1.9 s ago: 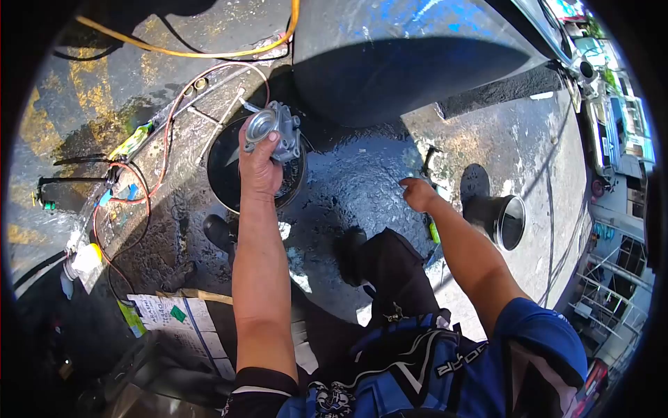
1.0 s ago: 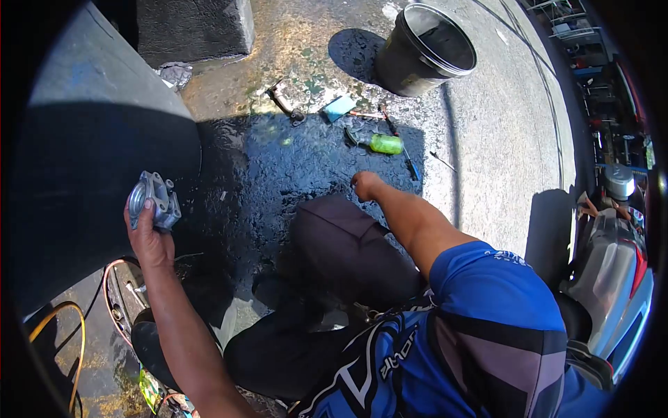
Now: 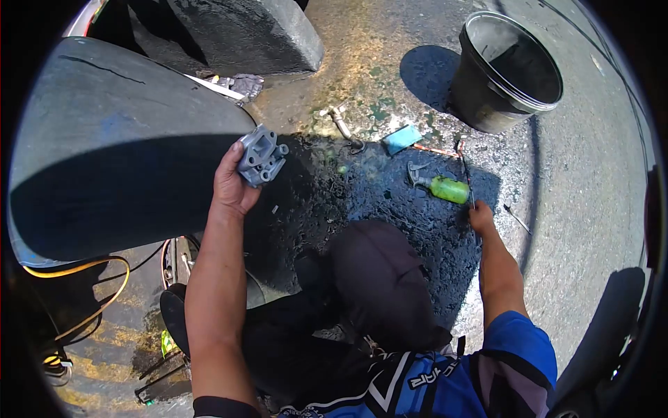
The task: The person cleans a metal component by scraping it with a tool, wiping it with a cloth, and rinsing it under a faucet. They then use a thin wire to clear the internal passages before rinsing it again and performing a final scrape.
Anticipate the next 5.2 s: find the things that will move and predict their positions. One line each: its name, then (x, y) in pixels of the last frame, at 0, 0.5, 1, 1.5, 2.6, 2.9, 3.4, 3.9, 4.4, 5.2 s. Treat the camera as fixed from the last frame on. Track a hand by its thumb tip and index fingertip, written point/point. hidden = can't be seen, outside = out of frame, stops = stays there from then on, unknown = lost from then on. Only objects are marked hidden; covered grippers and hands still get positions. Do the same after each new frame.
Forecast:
silver metal housing: (261, 157) (258, 155) (244, 158) (251, 156) (249, 151) (252, 150) (249, 152) (244, 148) (245, 147) (263, 156)
long red-tipped brush with blue handle: (467, 180) (354, 168) (338, 170) (366, 170) (347, 168) (349, 168) (349, 172) (357, 172) (385, 181) (413, 221)
left hand: (237, 143)/(257, 134) (237, 140)/(258, 131) (242, 147)/(246, 134) (248, 146)/(248, 132) (240, 147)/(241, 128) (239, 147)/(245, 126) (239, 149)/(244, 126) (235, 148)/(245, 124) (235, 151)/(247, 121) (254, 162)/(259, 128)
right hand: (470, 210)/(471, 207) (384, 177)/(397, 185) (356, 174)/(373, 181) (341, 162)/(360, 169) (331, 164)/(349, 169) (329, 162)/(347, 167) (337, 162)/(353, 170) (339, 162)/(354, 169) (372, 174)/(385, 181) (424, 184)/(423, 161)

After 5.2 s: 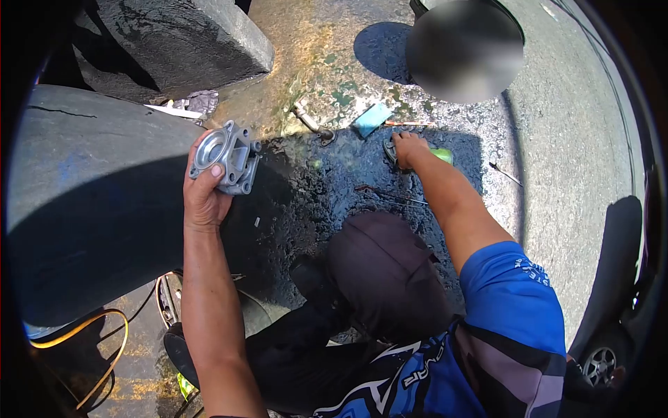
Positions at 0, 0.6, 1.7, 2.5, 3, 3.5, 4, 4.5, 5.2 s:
silver metal housing: (228, 159) (247, 148) (241, 162) (247, 142) (251, 148) (241, 151) (250, 150) (253, 151) (232, 177)
green spray bottle: (434, 157) (353, 180) (423, 169) stops
red toothbrush: (409, 123) (409, 123) (395, 122) (276, 133) (282, 139) (291, 130) (279, 142) (287, 148) hidden
light blue scouring pad: (372, 119) (372, 119) (372, 119) (372, 119) (372, 119) (372, 119) (372, 119) (372, 119) (356, 133)
left hand: (218, 166)/(218, 130) (247, 150)/(240, 123) (227, 162)/(230, 141) (241, 135)/(237, 124) (242, 140)/(240, 130) (241, 139)/(237, 131) (248, 140)/(242, 130) (245, 141)/(242, 131) (213, 172)/(222, 159)
right hand: (405, 159)/(398, 136) (319, 183)/(302, 157) (404, 130)/(404, 123) (287, 140)/(302, 141) (289, 145)/(306, 145) (298, 139)/(312, 140) (289, 149)/(301, 150) (306, 154)/(316, 152) (367, 136)/(365, 126)

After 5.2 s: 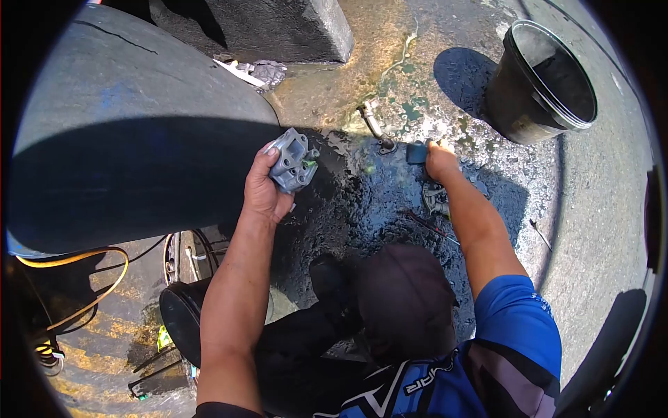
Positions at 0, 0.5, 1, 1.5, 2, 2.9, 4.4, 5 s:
silver metal housing: (292, 161) (310, 147) (307, 144) (300, 144) (311, 152) (310, 153) (342, 173) (347, 172)
long red-tipped brush with blue handle: (433, 229) (433, 229) (433, 229) (433, 229) (433, 229) (450, 236) hidden (447, 252)
green spray bottle: (439, 204) (439, 204) (439, 204) (439, 204) (439, 204) (439, 204) (410, 205) (481, 188)
light blue scouring pad: (420, 153) (335, 146) (356, 135) (363, 147) (453, 139) (474, 140) stops
left hand: (274, 149)/(286, 138) (291, 127)/(309, 127) (287, 125)/(303, 122) (276, 121)/(301, 121) (278, 135)/(314, 127) (288, 142)/(316, 135) (341, 157)/(348, 163) (341, 156)/(353, 162)
right hand: (427, 158)/(428, 148) (355, 159)/(335, 137) (367, 148)/(360, 140) (375, 158)/(364, 148) (451, 160)/(456, 146) (469, 260)/(471, 249) (389, 204)/(382, 186) (454, 184)/(449, 173)

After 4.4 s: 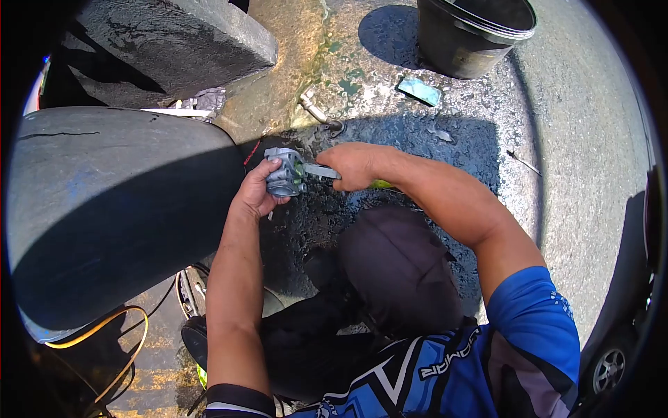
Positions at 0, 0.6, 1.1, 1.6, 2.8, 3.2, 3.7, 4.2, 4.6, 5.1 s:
silver metal housing: (285, 172) (287, 170) (280, 173) (275, 168) (318, 182) (330, 155) stops
long red-tipped brush with blue handle: hidden (424, 211) (416, 211) (393, 167) (371, 174) (376, 166) (381, 167) (379, 168) (378, 176) (374, 175)
green spray bottle: (363, 179) (441, 136) (445, 131) stops
left hand: (277, 159)/(288, 161) (275, 159)/(291, 159) (260, 163)/(281, 160) (261, 157)/(277, 155) (317, 167)/(323, 173) (344, 169)/(320, 139) (334, 173)/(318, 144) stops
right hand: (338, 185)/(327, 170) (407, 141)/(400, 133) (461, 224)/(457, 213) (456, 183)/(449, 170) (407, 181)/(398, 170) (406, 180)/(398, 172) (404, 172)/(398, 168) (408, 178)/(403, 173) (406, 190)/(402, 183) (402, 190)/(397, 182)

